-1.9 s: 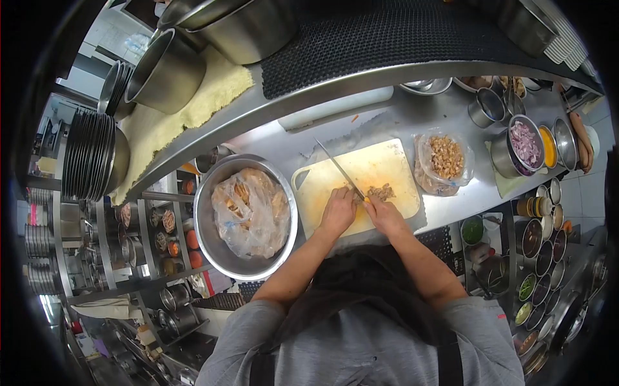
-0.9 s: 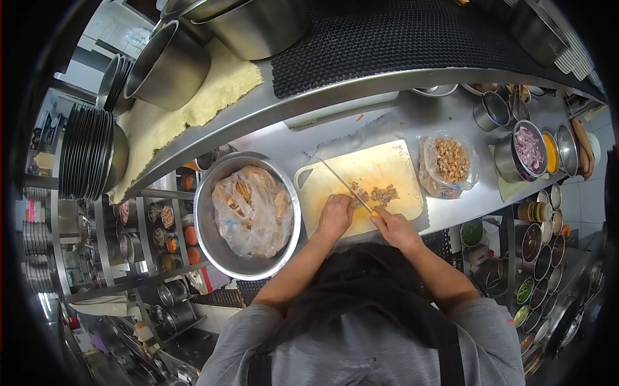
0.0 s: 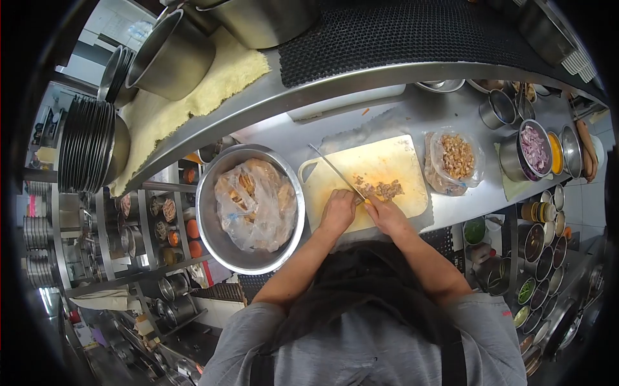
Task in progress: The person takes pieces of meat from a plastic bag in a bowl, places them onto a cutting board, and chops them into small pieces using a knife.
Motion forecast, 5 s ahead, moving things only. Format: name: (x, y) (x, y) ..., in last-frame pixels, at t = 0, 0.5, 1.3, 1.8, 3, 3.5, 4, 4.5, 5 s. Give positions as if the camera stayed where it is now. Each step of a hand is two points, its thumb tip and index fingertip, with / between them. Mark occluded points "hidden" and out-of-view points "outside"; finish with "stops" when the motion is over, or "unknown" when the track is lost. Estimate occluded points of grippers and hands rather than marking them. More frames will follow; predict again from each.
knife with yellow handle: (346, 180) (345, 186) (406, 186) (406, 188) (404, 185) (406, 191) (391, 197) (404, 202) (372, 197)
batch of chopped meat: (384, 190) (384, 190) (384, 190) (384, 190) (384, 190) (386, 193) (367, 195) (367, 192) (367, 187)
left hand: (352, 201)/(352, 198) (353, 205)/(351, 201) (371, 198)/(375, 190) (358, 175)/(361, 169) (374, 323)/(437, 271) (378, 193)/(384, 182) (369, 224)/(359, 191) (382, 198)/(373, 177) (369, 180)/(365, 168)
right hand: (367, 206)/(369, 201) (364, 210)/(367, 205) (419, 222)/(421, 216) (416, 223)/(419, 217) (417, 221)/(420, 214) (414, 228)/(418, 222) (402, 234)/(407, 226) (403, 240)/(411, 226) (378, 233)/(384, 216)

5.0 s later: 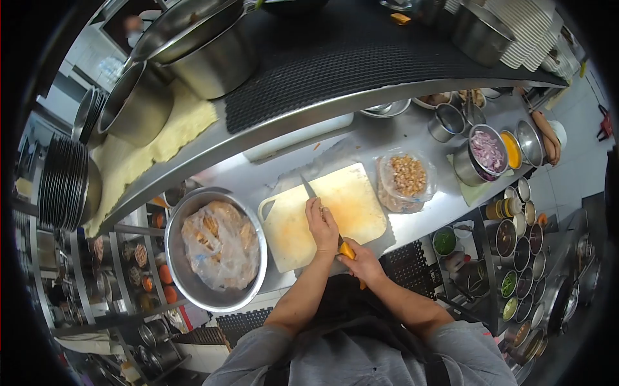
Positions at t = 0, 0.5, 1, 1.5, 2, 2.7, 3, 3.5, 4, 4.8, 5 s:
knife with yellow handle: (329, 226) (425, 197) (440, 191) (419, 198) (337, 220) (335, 216) stops
batch of chopped meat: (324, 217) (415, 174) (417, 174) (402, 177) stops
clear plastic bag of meat: (220, 245) (220, 245) (220, 245) (220, 245) (220, 245) (217, 248) (217, 246) (210, 249) (209, 253) (218, 249) (218, 249)
left hand: (325, 210)/(320, 200) (421, 163)/(421, 155) (426, 171)/(425, 162) (390, 171)/(386, 144) (196, 253)/(187, 240) (211, 259)/(211, 257) (185, 253)/(181, 251) (241, 264)/(244, 254) (199, 254)/(199, 244) (214, 260)/(211, 261) (210, 258)/(208, 258)
right hand: (340, 259)/(343, 242) (421, 230)/(427, 214) (434, 229)/(442, 214) (414, 243)/(423, 226) (356, 248)/(356, 233) (356, 247)/(357, 230) stops

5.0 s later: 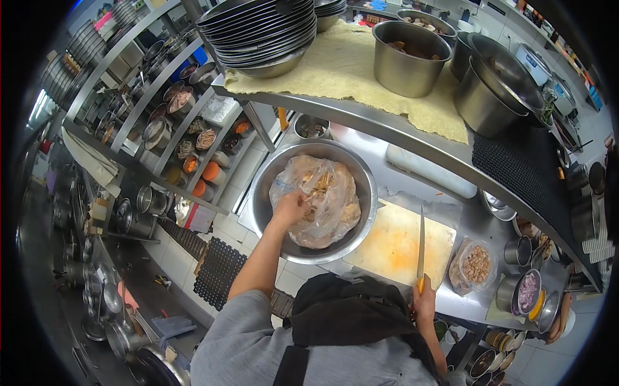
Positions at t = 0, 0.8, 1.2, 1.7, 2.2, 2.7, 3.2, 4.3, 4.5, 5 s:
knife with yellow handle: (422, 254) (422, 253) (429, 257) (436, 263) stops
handful of meat strips: (306, 200) (339, 194) (428, 242) (410, 258) (411, 259) (410, 260) (411, 259) (423, 254) stops
left hand: (305, 204)/(302, 202) (350, 197)/(348, 192) (428, 242)/(429, 238) (416, 249)/(411, 243) (417, 265)/(414, 247) (416, 265)/(414, 246) (419, 250)/(418, 245) (414, 265)/(421, 255) (414, 253)/(420, 243) (418, 251)/(426, 241)
right hand: (416, 286)/(425, 276) (416, 287)/(425, 275) (422, 284)/(422, 281) (429, 289)/(428, 290) stops

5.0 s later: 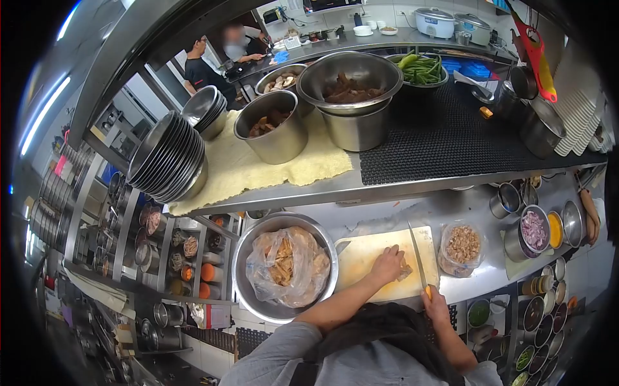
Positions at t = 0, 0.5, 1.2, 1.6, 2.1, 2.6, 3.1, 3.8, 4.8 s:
knife with yellow handle: (420, 265) (420, 265) (420, 264) (419, 264) (409, 257) (401, 257) (401, 256) (397, 259) (393, 257)
left hand: (397, 265)/(401, 252) (399, 264)/(403, 254) (398, 265)/(401, 260) (398, 266)/(400, 261) (397, 263)/(399, 259) (397, 265)/(398, 263) (398, 265)/(398, 263) (399, 279)/(399, 273) (399, 283)/(398, 278)
right hand: (423, 292)/(428, 287) (423, 291)/(428, 286) (423, 291)/(428, 287) (423, 291)/(427, 288) (420, 286)/(421, 284) (413, 281)/(416, 279) (414, 282)/(416, 281) (409, 282)/(412, 281) (406, 285)/(410, 284)

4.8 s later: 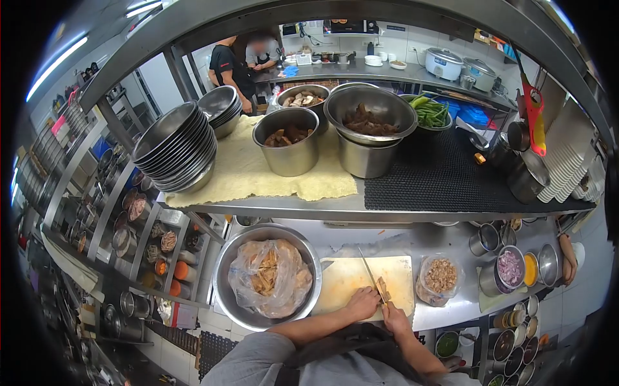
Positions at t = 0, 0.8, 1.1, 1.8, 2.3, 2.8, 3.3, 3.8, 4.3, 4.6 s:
knife with yellow handle: (373, 281) (380, 281) (373, 287) (370, 290) (371, 289) (368, 284) (365, 284) (402, 287) stops
left hand: (377, 306)/(376, 301) (364, 301)/(364, 297) (361, 299)/(362, 293) (363, 295)/(365, 292) (363, 294)/(365, 291) (363, 295)/(364, 292) (361, 293)/(362, 291) (374, 299)/(380, 289) (383, 303)/(394, 296) (385, 301)/(387, 292)
right hand: (384, 307)/(387, 308) (388, 307)/(390, 307) (381, 309)/(384, 308) (383, 314)/(385, 313) (383, 311)/(384, 311) (379, 307)/(381, 308) (375, 306)/(378, 306) (403, 313)/(405, 310) stops

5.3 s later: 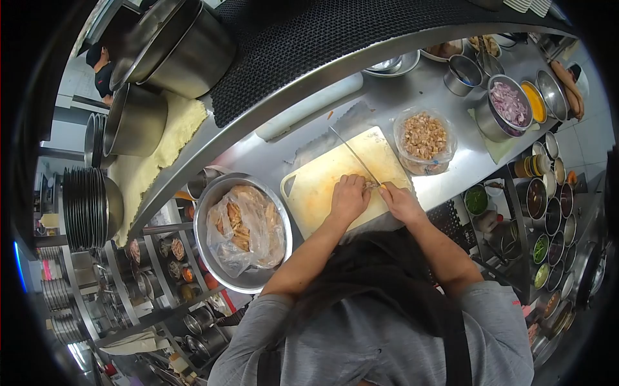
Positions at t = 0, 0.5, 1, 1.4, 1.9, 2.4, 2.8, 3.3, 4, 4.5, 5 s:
knife with yellow handle: (364, 166) (364, 167) (357, 168) (360, 174) (356, 174) (349, 171) (353, 173) (353, 179) (355, 186) stops
handful of meat strips: (368, 185) (368, 188) (367, 185) (369, 186) (367, 188) (366, 188) (369, 187) (367, 187) (352, 199) stops
left hand: (368, 190)/(363, 182) (369, 192)/(363, 184) (368, 194)/(363, 183) (365, 196)/(360, 183) (362, 197)/(358, 189) (361, 197)/(358, 189) (361, 197)/(358, 189) (364, 201)/(353, 188) (327, 291)/(322, 276) (231, 320)/(231, 308) (182, 318)/(180, 311)
right hand: (381, 191)/(385, 189) (381, 193)/(384, 190) (376, 195)/(380, 192) (381, 200)/(385, 197) (377, 203)/(377, 194) (373, 199)/(375, 191) (376, 201)/(381, 199) (374, 204)/(379, 197) (340, 244)/(339, 238) (224, 310)/(226, 306) (174, 306)/(177, 304)

